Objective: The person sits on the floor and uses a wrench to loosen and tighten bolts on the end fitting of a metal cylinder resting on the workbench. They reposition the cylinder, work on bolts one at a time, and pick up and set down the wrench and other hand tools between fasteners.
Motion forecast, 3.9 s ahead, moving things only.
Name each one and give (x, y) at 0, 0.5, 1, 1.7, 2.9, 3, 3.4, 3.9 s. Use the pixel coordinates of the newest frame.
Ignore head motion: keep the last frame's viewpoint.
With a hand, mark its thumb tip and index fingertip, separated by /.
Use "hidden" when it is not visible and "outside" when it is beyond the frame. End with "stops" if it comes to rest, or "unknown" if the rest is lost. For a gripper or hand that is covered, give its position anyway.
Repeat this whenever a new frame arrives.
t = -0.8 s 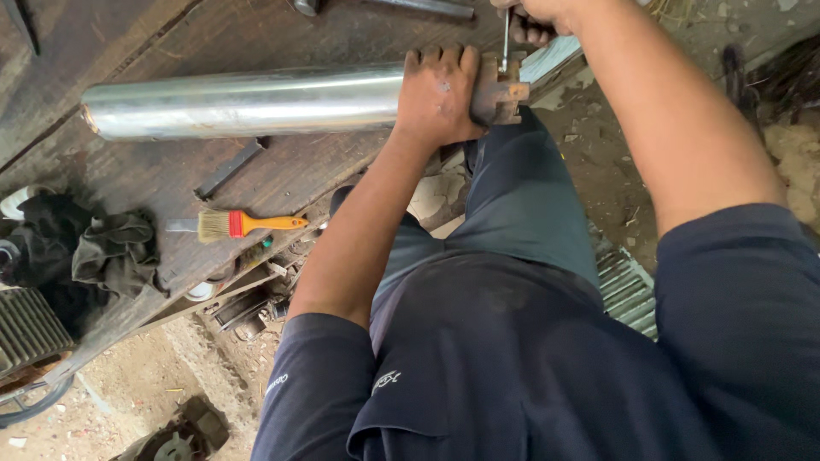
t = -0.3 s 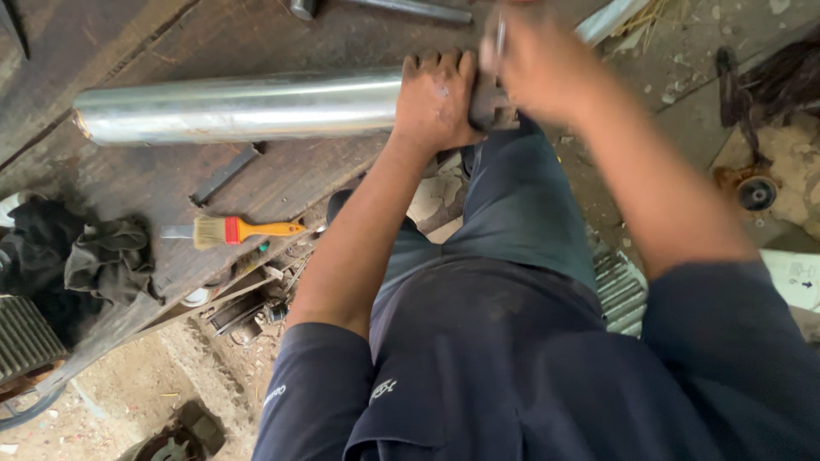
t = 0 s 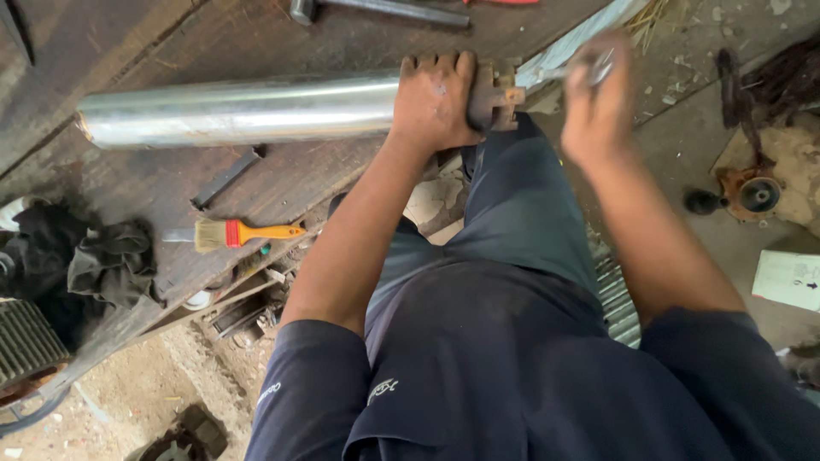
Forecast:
silver metal wrench: (598, 68) (504, 55) (506, 55) (502, 52) (494, 58) (500, 58) (498, 65) (508, 59)
right hand: (575, 70)/(577, 57) (498, 73)/(506, 59) (499, 73)/(506, 59) (501, 70)/(506, 52) (493, 85)/(495, 63) (493, 79)/(499, 59) (501, 79)/(504, 58) (504, 84)/(506, 65)

